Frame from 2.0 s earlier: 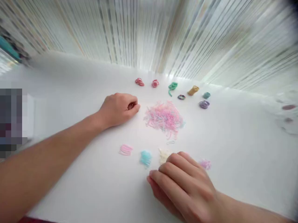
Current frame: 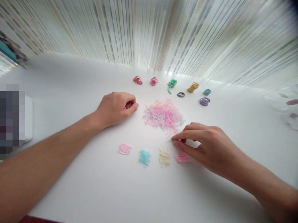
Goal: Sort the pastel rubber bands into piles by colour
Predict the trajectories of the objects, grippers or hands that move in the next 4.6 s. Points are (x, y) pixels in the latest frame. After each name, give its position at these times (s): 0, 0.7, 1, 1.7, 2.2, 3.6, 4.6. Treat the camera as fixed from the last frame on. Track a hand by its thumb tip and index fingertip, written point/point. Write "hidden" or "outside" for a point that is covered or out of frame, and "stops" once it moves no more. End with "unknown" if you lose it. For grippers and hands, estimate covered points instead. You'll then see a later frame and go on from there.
light blue rubber band: (170, 141) (170, 140) (170, 139) (172, 138) (197, 111) (145, 159) hidden
right hand: (178, 140)/(172, 144) (177, 140)/(175, 146) (177, 140)/(175, 145) (179, 137)/(178, 143) (204, 115)/(202, 118) (151, 161)/(150, 164) (202, 110)/(201, 114)

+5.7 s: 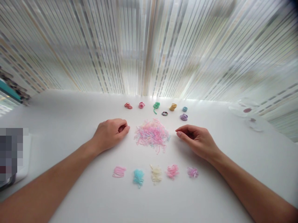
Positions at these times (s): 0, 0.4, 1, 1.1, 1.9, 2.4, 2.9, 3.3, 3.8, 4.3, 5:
right hand: (177, 133)/(176, 134) (176, 129)/(175, 132) (158, 123)/(156, 124) (157, 123)/(154, 124) (157, 123)/(156, 125) (159, 123)/(158, 125) (158, 122)/(158, 125) (159, 125)/(159, 127) (160, 126)/(158, 128) (160, 126)/(153, 125) (160, 126)/(154, 127)

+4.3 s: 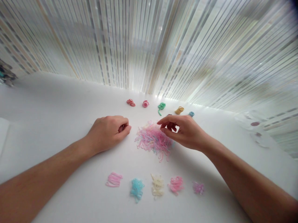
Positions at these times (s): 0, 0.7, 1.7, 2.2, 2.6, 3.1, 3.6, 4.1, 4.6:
pale yellow rubber band: hidden hidden (161, 129) (162, 126) (162, 129) (170, 147) (162, 189) (158, 191) hidden
right hand: (165, 129)/(158, 128) (165, 130)/(158, 130) (165, 130)/(165, 133) (166, 128)/(167, 130) (164, 132)/(165, 128) (175, 150)/(171, 149) (171, 191)/(169, 200) (167, 192)/(163, 198) (177, 184)/(172, 188)

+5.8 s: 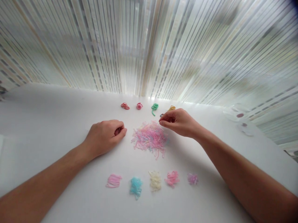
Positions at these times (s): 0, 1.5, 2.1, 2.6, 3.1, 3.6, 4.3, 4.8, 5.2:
pale yellow rubber band: hidden (157, 125) (160, 121) (159, 124) (159, 128) (163, 161) (155, 188) hidden hidden
right hand: (160, 123)/(160, 126) (161, 126)/(161, 128) (166, 122)/(164, 125) (163, 125)/(161, 123) (162, 128)/(163, 126) (172, 165)/(171, 168) (167, 194)/(159, 195) (168, 191)/(156, 190) (171, 178)/(161, 177)

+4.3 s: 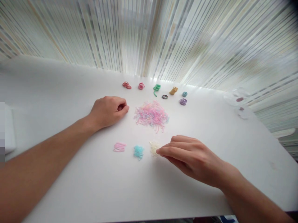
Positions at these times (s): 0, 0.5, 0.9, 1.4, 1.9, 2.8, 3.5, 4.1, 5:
right hand: (165, 155)/(158, 156) (165, 153)/(155, 153) (169, 144)/(160, 143) (170, 135)/(165, 134) (179, 109)/(175, 112) (158, 103)/(157, 105) (158, 106)/(155, 107) (159, 106)/(156, 108) (159, 100)/(161, 103)

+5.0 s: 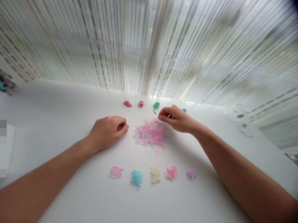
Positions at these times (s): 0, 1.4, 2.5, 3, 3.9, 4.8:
pale yellow rubber band: (156, 118) (159, 118) (170, 118) (159, 179) (157, 180) hidden
right hand: (159, 118)/(161, 121) (159, 117)/(163, 123) (171, 117)/(175, 121) (168, 179)/(168, 186) (163, 187)/(166, 192) (167, 187)/(169, 195)

